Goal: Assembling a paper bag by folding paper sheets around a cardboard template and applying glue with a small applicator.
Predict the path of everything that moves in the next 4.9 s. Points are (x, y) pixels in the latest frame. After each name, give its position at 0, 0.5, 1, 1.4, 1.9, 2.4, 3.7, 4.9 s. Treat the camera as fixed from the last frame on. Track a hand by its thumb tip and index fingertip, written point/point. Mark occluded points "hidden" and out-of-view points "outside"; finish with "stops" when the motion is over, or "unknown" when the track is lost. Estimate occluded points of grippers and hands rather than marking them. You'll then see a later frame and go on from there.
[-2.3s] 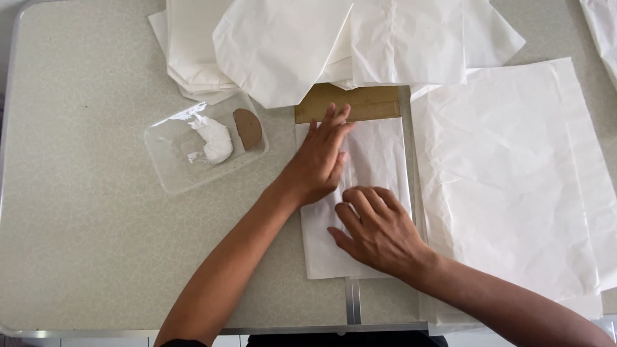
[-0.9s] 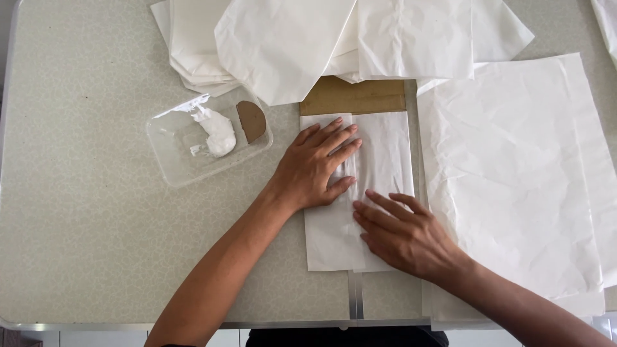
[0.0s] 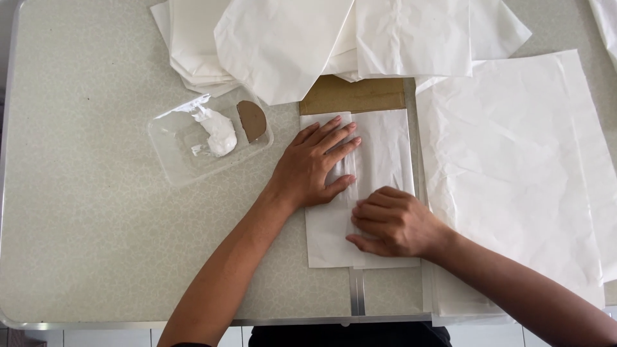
white paper sleeve: (360, 188) (359, 190) (360, 189) (359, 190) (357, 185) (361, 187) (377, 190) (379, 194)
brown cardboard template: (354, 95) (354, 95) (354, 95) (354, 95) (354, 95) (341, 97) (329, 108) (276, 216)
left hand: (352, 179)/(359, 143) (354, 176)/(358, 140) (354, 177)/(358, 142) (363, 255)/(369, 197) (358, 258)/(346, 241) (358, 218)/(349, 179) (356, 161)/(326, 133) (358, 274)/(318, 233)
right hand: (347, 235)/(358, 226) (352, 242)/(357, 231) (359, 288)/(380, 283) (373, 267)/(363, 247) (380, 253)/(385, 253) (354, 300)/(363, 250) (418, 245)/(415, 246) (409, 178)/(393, 160)

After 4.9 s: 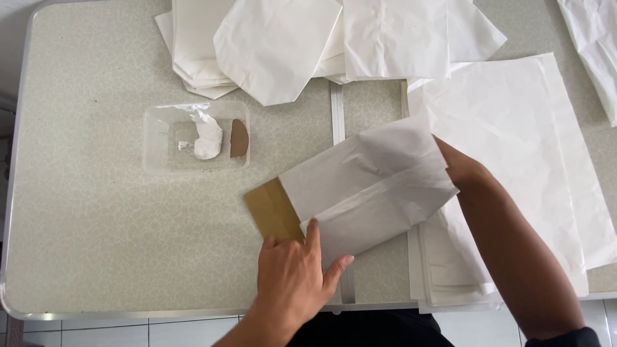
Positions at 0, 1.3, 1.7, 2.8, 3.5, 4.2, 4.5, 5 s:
white paper sleeve: (368, 188) (360, 199) (355, 206) (353, 199) (355, 204) (383, 181) (389, 178) (375, 178)
brown cardboard template: (273, 210) (291, 264) (290, 266) (292, 265) (288, 261) (281, 191) (277, 189) (277, 185)
clear plastic glue tub: (197, 138) (197, 138) (197, 138) (197, 138) (197, 138) (190, 132) (187, 134) (182, 138)
left hand: (350, 262)/(313, 226) (337, 190)/(322, 158) (336, 192)/(321, 159) (336, 191)/(320, 157) (254, 175)/(291, 164) (279, 162)/(268, 142) (277, 168)/(244, 132) (295, 176)/(274, 138)
right hand: (396, 172)/(381, 156) (390, 173)/(360, 169) (373, 188)/(356, 178) (365, 248)/(352, 210) (392, 170)/(391, 180) (399, 173)/(392, 181) (408, 175)/(399, 183) (400, 161)/(388, 167)

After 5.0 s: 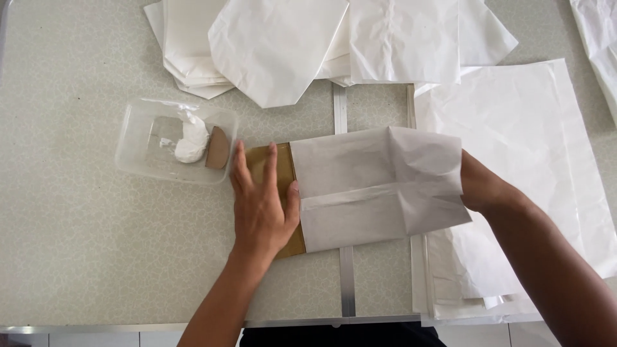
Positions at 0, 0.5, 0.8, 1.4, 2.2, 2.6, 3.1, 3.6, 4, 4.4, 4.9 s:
white paper sleeve: (378, 189) (365, 198) (368, 198) (368, 195) (368, 186) (364, 180) (376, 185) (466, 125) (525, 61) (511, 68) (504, 82)
brown cardboard template: (275, 193) (265, 199) (266, 200) (262, 196) (266, 202) (264, 199) (269, 175) (367, 143) (395, 151) (390, 161) (389, 164)
left hand: (294, 185)/(272, 144) (335, 215)/(352, 188) (335, 215)/(358, 187) (350, 228)/(343, 183) (347, 229)/(350, 233) (347, 236)/(353, 236) (342, 237)/(358, 230) (339, 139)/(355, 142) (356, 121)/(362, 105) (359, 133)/(364, 121) (362, 135)/(370, 129)
right hand: (405, 171)/(391, 176) (402, 174)/(385, 176) (401, 172)/(381, 174) (426, 161)/(401, 160) (441, 139)/(427, 127) (383, 133)/(376, 113) (380, 128)/(380, 129) (403, 109)/(391, 151) (602, 90)/(560, 57) (468, 138)/(497, 122) (446, 160)/(493, 141)

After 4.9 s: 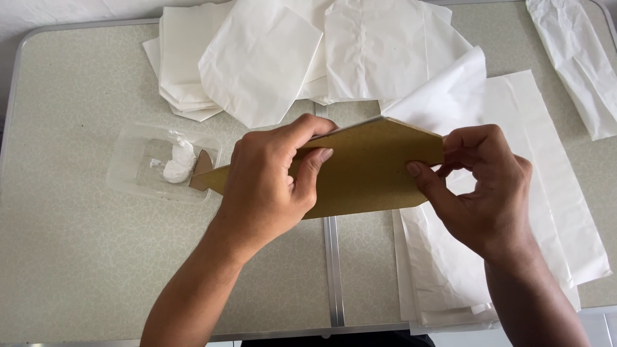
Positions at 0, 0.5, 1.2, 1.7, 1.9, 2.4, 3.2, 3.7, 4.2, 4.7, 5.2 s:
white paper sleeve: (445, 96) (373, 191) (338, 190) (342, 189) (353, 188) (355, 190) (350, 191) (345, 193) (345, 194) (336, 195) (337, 197)
brown cardboard template: (355, 173) (252, 197) (264, 207) (261, 210) (260, 210) (260, 205) stops
left hand: (324, 147)/(330, 142) (348, 217)/(360, 222) (372, 256)/(353, 225) (357, 241)/(345, 214) (352, 235)/(344, 205) (345, 202)/(353, 174) (347, 202)/(358, 167) (346, 202)/(339, 154) (319, 189)/(347, 184) (334, 192)/(338, 192) (335, 192)/(334, 192)
right hand: (412, 168)/(450, 149) (482, 134)/(465, 119) (406, 220)/(386, 168) (390, 212)/(416, 170) (419, 193)/(426, 177) (416, 177)/(425, 170) (375, 189)/(375, 168) (349, 249)/(347, 207) (376, 211)/(386, 182) (361, 216)/(354, 180) (392, 180)/(387, 158)

